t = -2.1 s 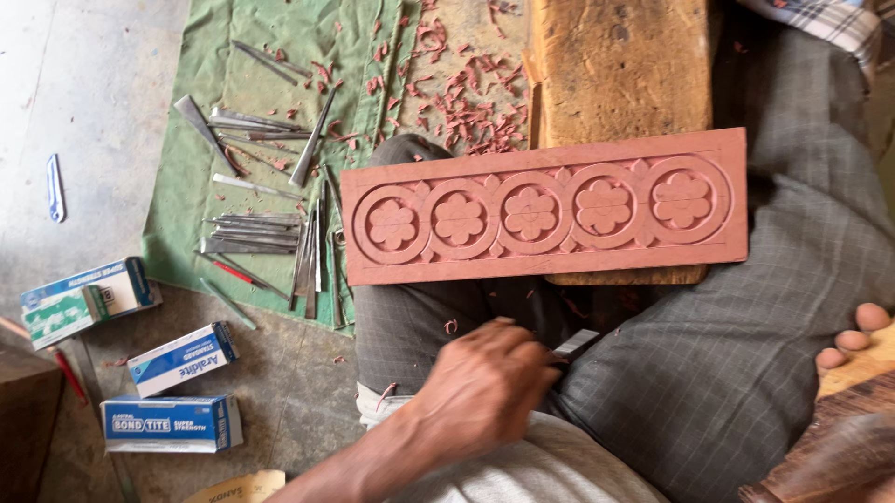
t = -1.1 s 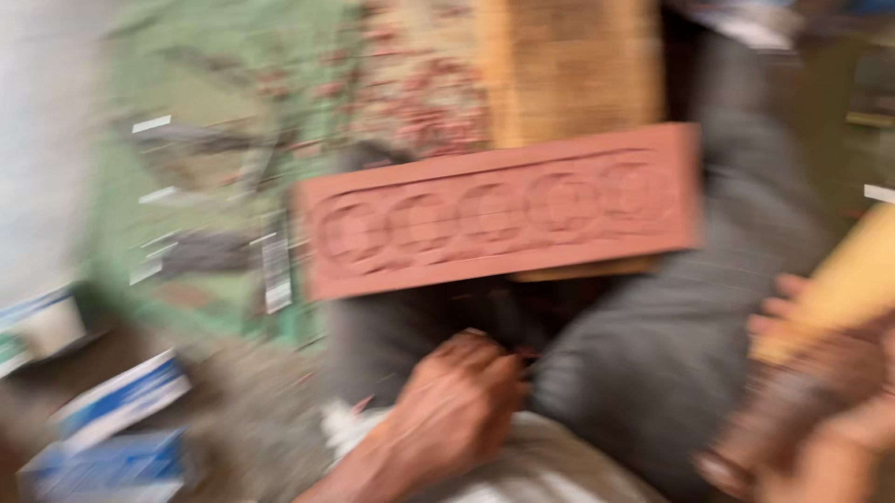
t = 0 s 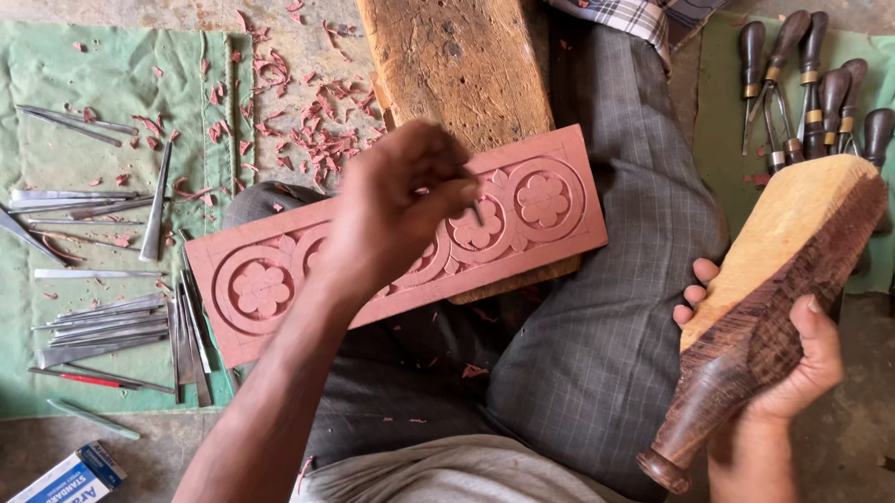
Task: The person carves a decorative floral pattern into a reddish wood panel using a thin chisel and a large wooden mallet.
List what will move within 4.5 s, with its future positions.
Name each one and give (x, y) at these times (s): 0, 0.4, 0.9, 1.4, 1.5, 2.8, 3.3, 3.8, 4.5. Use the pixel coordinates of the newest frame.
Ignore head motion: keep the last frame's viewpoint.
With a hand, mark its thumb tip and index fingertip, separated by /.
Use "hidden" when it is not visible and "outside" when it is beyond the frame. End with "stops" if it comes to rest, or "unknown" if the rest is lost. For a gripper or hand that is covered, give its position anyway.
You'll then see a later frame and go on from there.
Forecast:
large two-tone wooden mallet: (769, 293) (772, 293) (766, 288) (765, 291) (765, 292) (665, 80) (770, 71) (731, 77) (764, 111)
thin metal chisel: (466, 196) (492, 141) (512, 146) (514, 148) (513, 149) (530, 158) (542, 157) (549, 159) (552, 174)
left hand: (467, 182)/(457, 167) (504, 146)/(498, 131) (522, 176)/(516, 153) (523, 182)/(515, 161) (524, 181)/(516, 160) (531, 185)/(529, 172) (540, 188)/(537, 178) (544, 194)/(538, 180) (546, 202)/(546, 192)
right hand: (807, 310)/(749, 259) (807, 318)/(748, 269) (796, 326)/(747, 273) (795, 326)/(747, 274) (794, 326)/(746, 274) (674, 157)/(704, 25) (682, 145)/(739, 14) (688, 161)/(718, 52) (685, 177)/(721, 110)

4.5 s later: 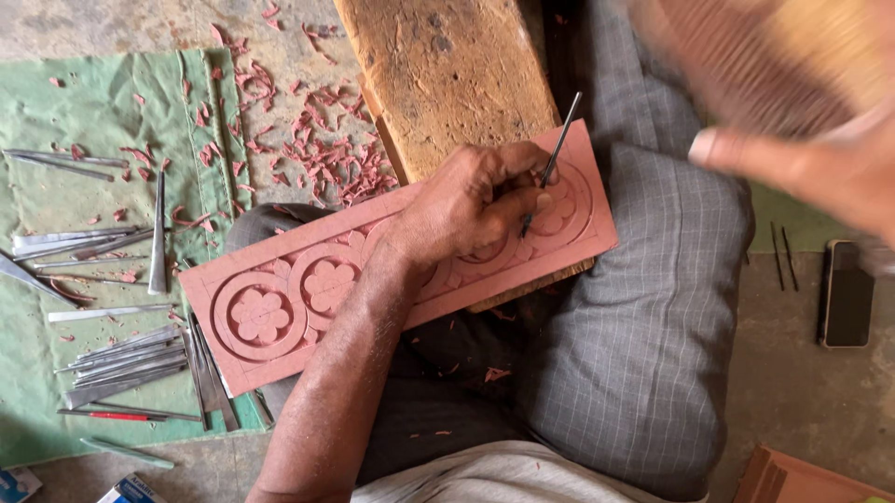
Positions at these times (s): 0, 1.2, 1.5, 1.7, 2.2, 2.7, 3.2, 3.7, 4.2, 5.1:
large two-tone wooden mallet: (783, 70) (714, 119) (727, 127) (797, 114) (806, 220) (776, 315) (751, 292) (735, 299) (748, 278) (729, 247)
thin metal chisel: (551, 165) (559, 185) (560, 190) (569, 187) (472, 160) (499, 218) (522, 268) (543, 312) (542, 301) (458, 197)
left hand: (548, 195)/(547, 184) (541, 209)/(554, 201) (543, 209)/(553, 201) (546, 215)/(562, 202) (460, 197)/(470, 189) (511, 300)/(503, 286) (615, 398)/(608, 379) (507, 329)/(515, 329) (515, 323)/(506, 329) (482, 215)/(469, 203)
right hand: (697, 152)/(733, 73) (704, 190)/(761, 80) (708, 206)/(761, 100) (707, 211)/(747, 112) (758, 292)/(752, 293) (796, 310)/(766, 281) (760, 305)/(737, 337) (737, 305)/(722, 325) (745, 306)/(752, 281) (689, 314)/(718, 231)

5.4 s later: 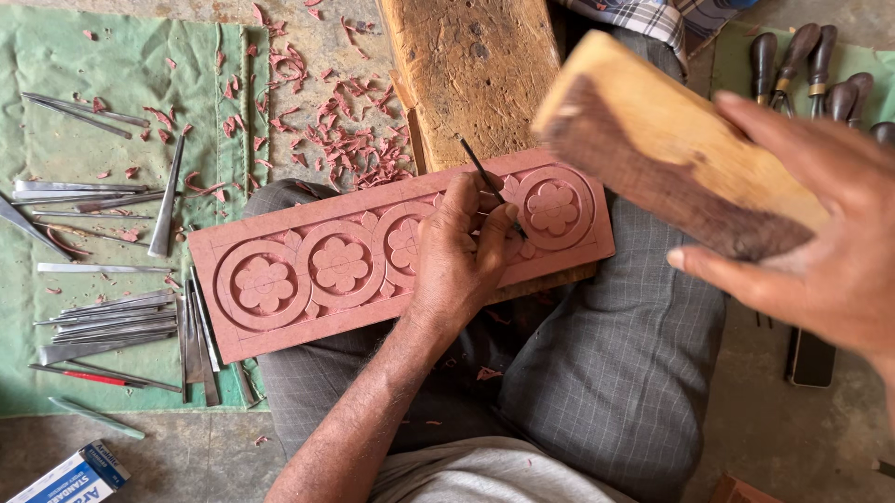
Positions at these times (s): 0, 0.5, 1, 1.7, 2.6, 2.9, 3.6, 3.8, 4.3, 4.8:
large two-tone wooden mallet: (692, 161) (580, 85) (537, 82) (560, 69) (539, 87) (534, 91) (535, 121) (613, 90) (778, 330) (717, 382)
thin metal chisel: (492, 187) (499, 188) (500, 190) (497, 190) (499, 198) (499, 198) (500, 211) (497, 218) (577, 294) (552, 330)
left hand: (508, 205)/(498, 195) (509, 210)/(502, 189) (510, 211)/(505, 192) (511, 213)/(504, 210) (516, 214)/(505, 219) (517, 216)/(504, 224) (518, 218)/(506, 222) (519, 235)/(510, 233) (546, 337)/(538, 327) (565, 334)/(569, 309)
right hand: (672, 259)/(715, 109) (612, 172)/(597, 20) (625, 142)/(596, 26) (628, 141)/(620, 43) unknown

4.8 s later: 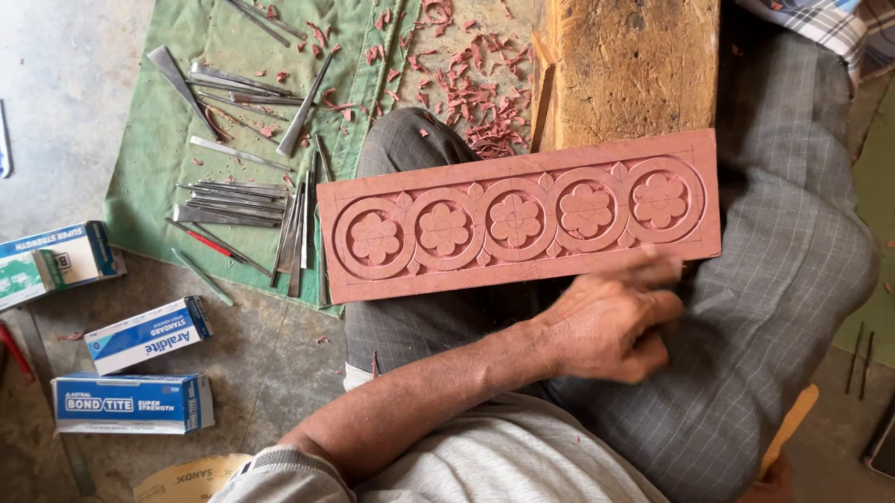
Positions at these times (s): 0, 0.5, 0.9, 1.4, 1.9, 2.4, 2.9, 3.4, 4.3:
reddish carved wood panel: (519, 218) (519, 218) (518, 234) (546, 212) (663, 236) (689, 245) (658, 219) stops
large two-tone wooden mallet: (790, 426) (790, 426) (790, 426) (790, 426) (790, 426) (790, 426) hidden hidden (841, 477)
thin metal chisel: (642, 335) (603, 364) (536, 384) (536, 284) (540, 202) (564, 358) (516, 349) (528, 393) (425, 209)
left hand: (653, 343)/(665, 319) (583, 407)/(590, 391) (549, 395)/(544, 376) (569, 331)/(480, 250) (544, 232)/(545, 175) (558, 362)/(552, 322) (505, 352)/(511, 311) (512, 381)/(512, 348) (442, 255)/(434, 231)
right hand: (743, 416)/(757, 417) (829, 393)/(880, 391) (677, 166)/(692, 131) (669, 263)/(690, 242) (621, 388)/(637, 373) (876, 423)/outside (743, 460)/(759, 441) (756, 469)/(768, 456) outside/(889, 429)

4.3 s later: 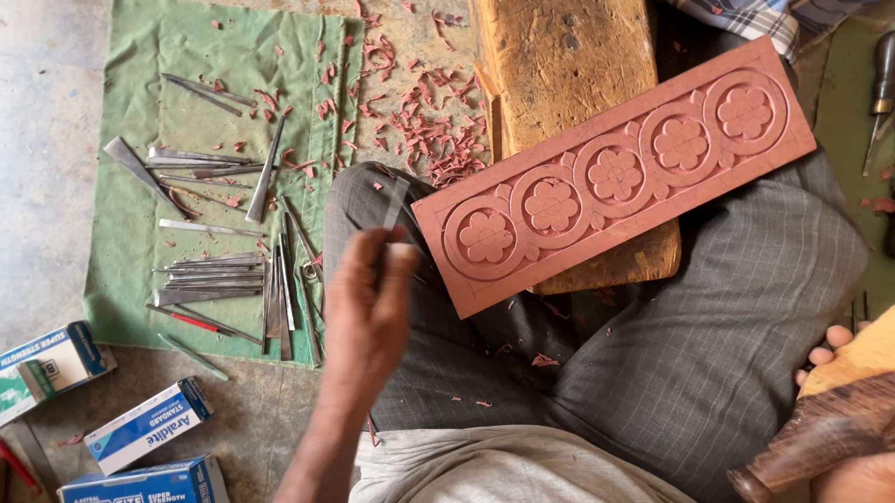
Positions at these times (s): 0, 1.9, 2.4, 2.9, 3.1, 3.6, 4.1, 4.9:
large two-tone wooden mallet: (839, 412) (605, 54) (630, 31) (672, 26) (622, 55) (678, 37) (689, 44) (661, 103)
thin metal chisel: (392, 217) (521, 154) (520, 152) (528, 156) (532, 163) (539, 167) (548, 167) (547, 188)
left hand: (415, 255)/(405, 236) (523, 186)/(524, 156) (523, 188)/(525, 159) (527, 193)/(533, 164) (525, 195)/(536, 167) (532, 202)/(544, 174) (541, 207)/(550, 179) (542, 221)/(556, 194)
right hand: outside/(869, 356) (660, 144)/(677, 9) (674, 127)/outside (676, 131)/outside (682, 134)/(717, 14) (671, 132)/(706, 7) (691, 141)/(716, 36) (706, 184)/(741, 43)

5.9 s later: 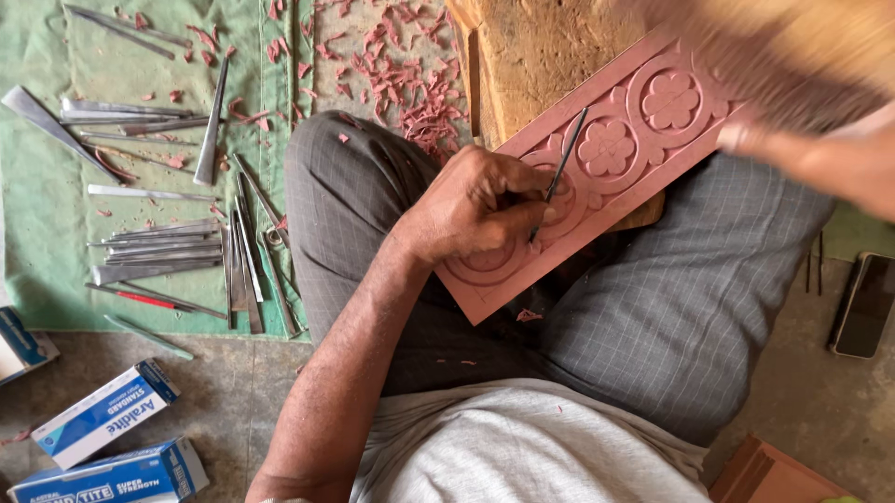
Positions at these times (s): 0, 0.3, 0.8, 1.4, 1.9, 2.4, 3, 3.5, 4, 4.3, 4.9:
reddish carved wood panel: (607, 148) (607, 148) (607, 148) (603, 152) (567, 137) stops
large two-tone wooden mallet: (790, 56) (797, 61) (848, 118) (845, 68) (839, 164) (857, 75) outside outside outside outside outside
thin metal chisel: (559, 173) (563, 178) (456, 196) (431, 233) (340, 136) (363, 170) (428, 111) (432, 109) (432, 107) (431, 108) (432, 124)
left hand: (556, 211)/(560, 199) (550, 220)/(555, 210) (479, 195)/(484, 167) (433, 228)/(432, 223) (309, 113)/(307, 102) (365, 162)/(346, 147) (450, 138)/(437, 107) (451, 137)/(438, 105) (449, 138)/(443, 122) (446, 139)/(440, 119) (454, 155)/(439, 134)
right hand: (717, 145)/(726, 67) (725, 146)/(747, 52) (777, 112)/(788, 86) (832, 61)/(834, 37) (805, 183)/(813, 158) (773, 156)/(779, 92) (631, 111)/outside unknown

